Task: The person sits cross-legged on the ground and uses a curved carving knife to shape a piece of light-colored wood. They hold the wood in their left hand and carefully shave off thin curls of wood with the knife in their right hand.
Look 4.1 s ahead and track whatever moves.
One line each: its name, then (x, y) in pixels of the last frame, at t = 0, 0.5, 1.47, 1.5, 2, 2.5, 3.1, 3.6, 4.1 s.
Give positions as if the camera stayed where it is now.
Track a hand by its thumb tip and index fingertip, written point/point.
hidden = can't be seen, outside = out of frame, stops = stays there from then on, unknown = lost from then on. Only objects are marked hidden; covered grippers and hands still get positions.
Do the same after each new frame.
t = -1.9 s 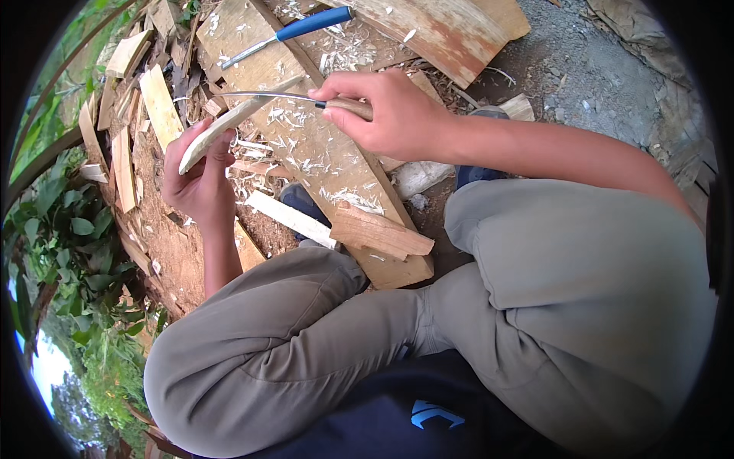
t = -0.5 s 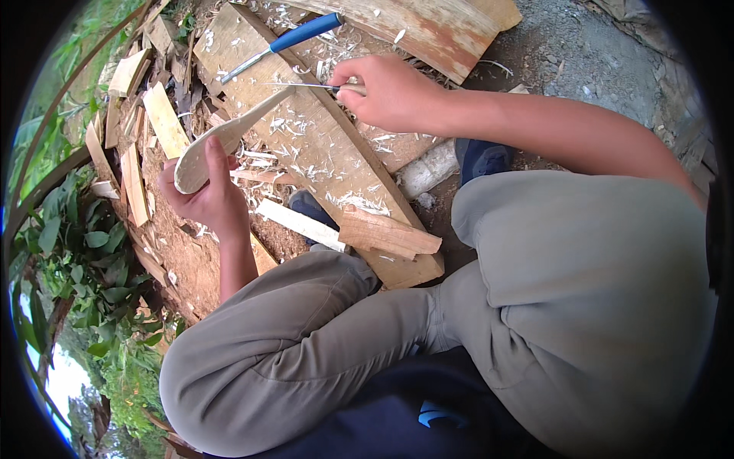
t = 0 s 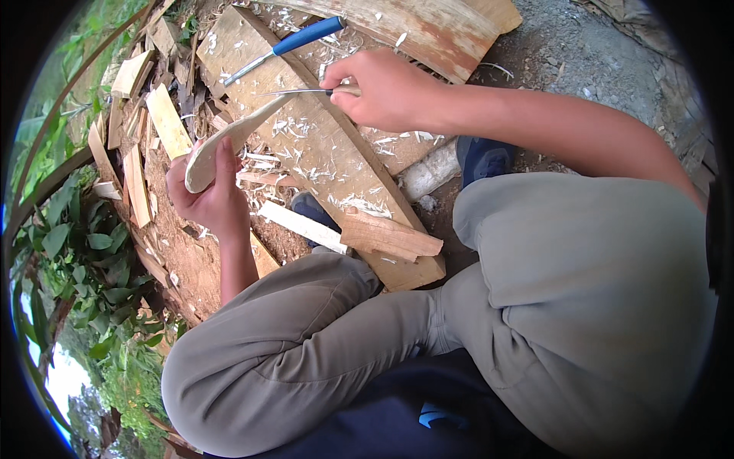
carved wooden spoon: (233, 134) (231, 141) (234, 149) (236, 149) (235, 149) (235, 164) (229, 145) (217, 141) (220, 136)
wooden-handled carving knife: (322, 91) (295, 111) (288, 124) (306, 110) (327, 99) (324, 103) (328, 99) (275, 116) (288, 114)
left hand: (224, 144)/(204, 158) (217, 146)/(195, 158) (215, 158)/(184, 171) (216, 157)/(185, 169) (221, 153)/(190, 166) (213, 182)/(206, 173) (207, 153)/(183, 144) (194, 154)/(180, 144) (199, 146)/(186, 134)
right hand: (337, 101)/(331, 92) (330, 109)/(320, 99) (326, 127)/(315, 116) (328, 118)/(317, 107) (338, 116)/(330, 105) (341, 109)/(337, 99) (345, 103)/(342, 94) (307, 119)/(309, 112) (324, 116)/(324, 108)

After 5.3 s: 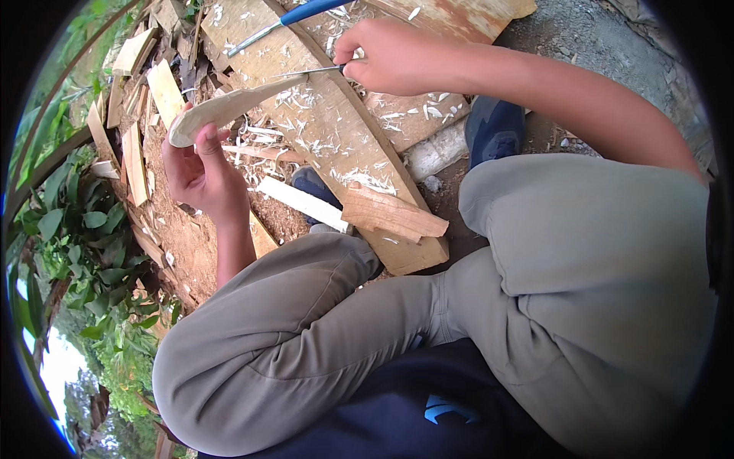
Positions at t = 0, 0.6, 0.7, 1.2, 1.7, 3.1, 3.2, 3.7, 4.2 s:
wooden-handled carving knife: (333, 68) (309, 79) (317, 75) (293, 77) (312, 86) (289, 89) (326, 82) (295, 89) (321, 80)
left hand: (203, 127)/(189, 114) (204, 122)/(191, 119) (203, 118)/(191, 117) (213, 98)/(204, 97) (198, 109)/(187, 116) (201, 118)/(189, 123) (202, 116)/(189, 125) (205, 116)/(192, 126) (198, 117)/(180, 141)
right hand: (344, 74)/(339, 66) (335, 83)/(334, 76) (327, 83)/(327, 76) (332, 89)/(334, 78) (328, 93)/(326, 81) (337, 94)/(335, 85) (335, 90)/(333, 81) (334, 92)/(330, 85) (327, 96)/(323, 86)

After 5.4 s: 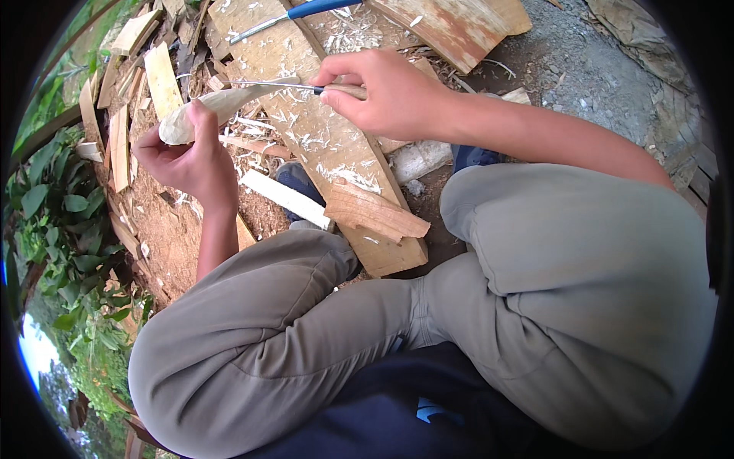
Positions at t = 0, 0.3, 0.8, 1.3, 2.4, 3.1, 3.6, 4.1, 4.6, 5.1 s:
wooden-handled carving knife: (310, 88) (332, 80) (324, 82) (301, 85) (311, 98) (324, 81) (328, 80) (296, 90) (291, 84) (270, 85)
left hand: (196, 98)/(169, 122) (197, 100)/(162, 123) (200, 110)/(176, 120) (171, 122)/(187, 120) (216, 117)/(199, 128) (227, 114)/(205, 126) (200, 100)/(196, 115) (183, 107)/(185, 128) (191, 126)/(185, 128) (195, 124)/(184, 118)
right hand: (339, 92)/(337, 84) (341, 94)/(338, 87) (333, 94)/(327, 85) (317, 94)/(311, 83) (337, 98)/(328, 87) (341, 86)/(337, 76) (335, 91)/(332, 79) (318, 101)/(313, 89) (307, 86)/(299, 79) (309, 79)/(301, 73)

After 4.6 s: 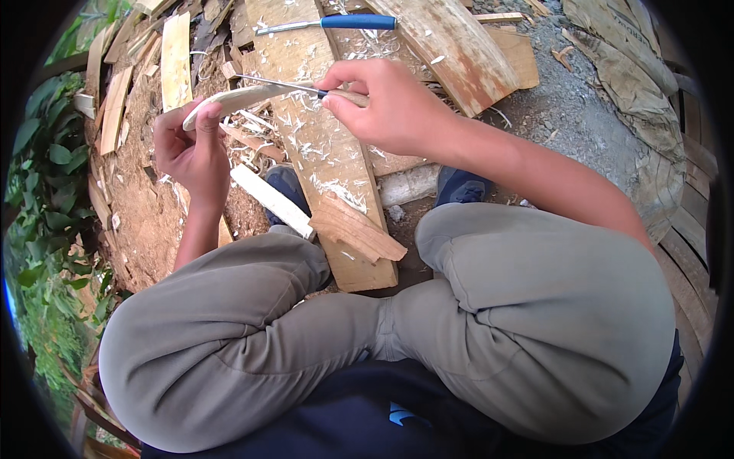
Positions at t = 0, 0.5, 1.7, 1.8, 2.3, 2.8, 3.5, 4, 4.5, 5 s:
wooden-handled carving knife: (313, 92) (294, 88) (315, 92) (308, 94) (307, 100) (303, 95) (311, 93) (303, 85) (304, 84) (317, 88)
left hand: (204, 107)/(196, 107) (210, 106)/(200, 97) (213, 106)/(197, 104) (215, 103)/(198, 103) (213, 114)/(196, 118) (214, 109)/(195, 113) (216, 111)/(196, 109) (218, 103)/(196, 99) stops
right hand: (329, 98)/(321, 89) (334, 92)/(324, 84) (331, 104)/(325, 91) (332, 105)/(326, 92) (336, 111)/(328, 97) (334, 107)/(330, 95) (342, 99)/(336, 89) (338, 98)/(332, 88) (336, 93)/(328, 85) (341, 102)/(336, 89)

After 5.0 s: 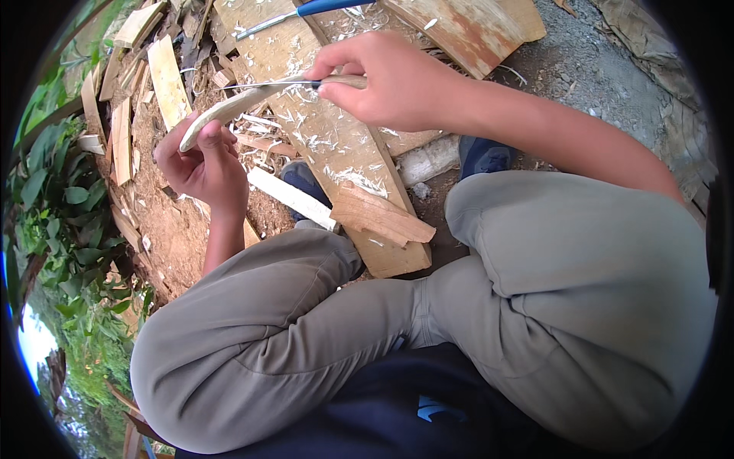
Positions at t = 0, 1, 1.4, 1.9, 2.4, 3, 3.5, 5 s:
carved wooden spoon: (233, 107) (232, 111) (234, 110) (234, 106) (236, 111) (232, 112) (226, 112) (225, 119)
wooden-handled carving knife: (305, 83) (320, 83) (338, 78) (334, 72) (328, 83) (327, 82) (329, 83) (273, 96)
left hand: (205, 122)/(186, 123) (203, 121)/(185, 139) (200, 120)/(187, 139) (205, 120)/(188, 121) (209, 125)/(190, 127) (200, 123)/(190, 138) (189, 118)/(188, 141) (181, 146)/(183, 124)
right hand: (333, 91)/(326, 78) (344, 89)/(332, 78) (356, 89)/(352, 82) (355, 77)/(348, 68) (352, 86)/(338, 76) (349, 91)/(344, 78) (343, 93)/(336, 80) (306, 99)/(298, 85)

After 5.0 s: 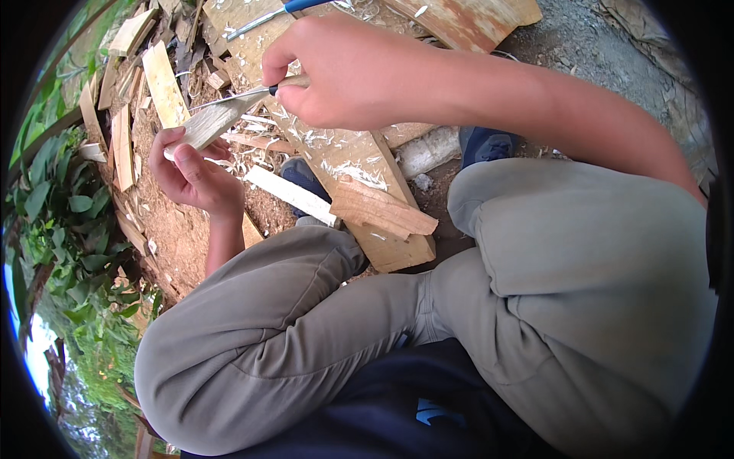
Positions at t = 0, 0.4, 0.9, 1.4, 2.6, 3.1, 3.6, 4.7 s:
wooden-handled carving knife: (264, 91) (270, 87) (271, 83) (301, 82) (274, 83) (285, 77) (294, 81) (280, 91)
left hand: (175, 146)/(177, 125) (180, 137)/(181, 119) (191, 147)/(187, 118) (193, 142)/(186, 113) (173, 132)/(184, 119) (181, 136)/(195, 121) (187, 139)/(187, 127) (180, 126)/(172, 145)
right hand: (297, 92)/(290, 79) (304, 90)/(296, 78) (335, 82)/(333, 85) (321, 86)/(316, 73) (324, 89)/(316, 86) (332, 77)/(318, 83) (318, 88)/(310, 78) (313, 99)/(302, 84)

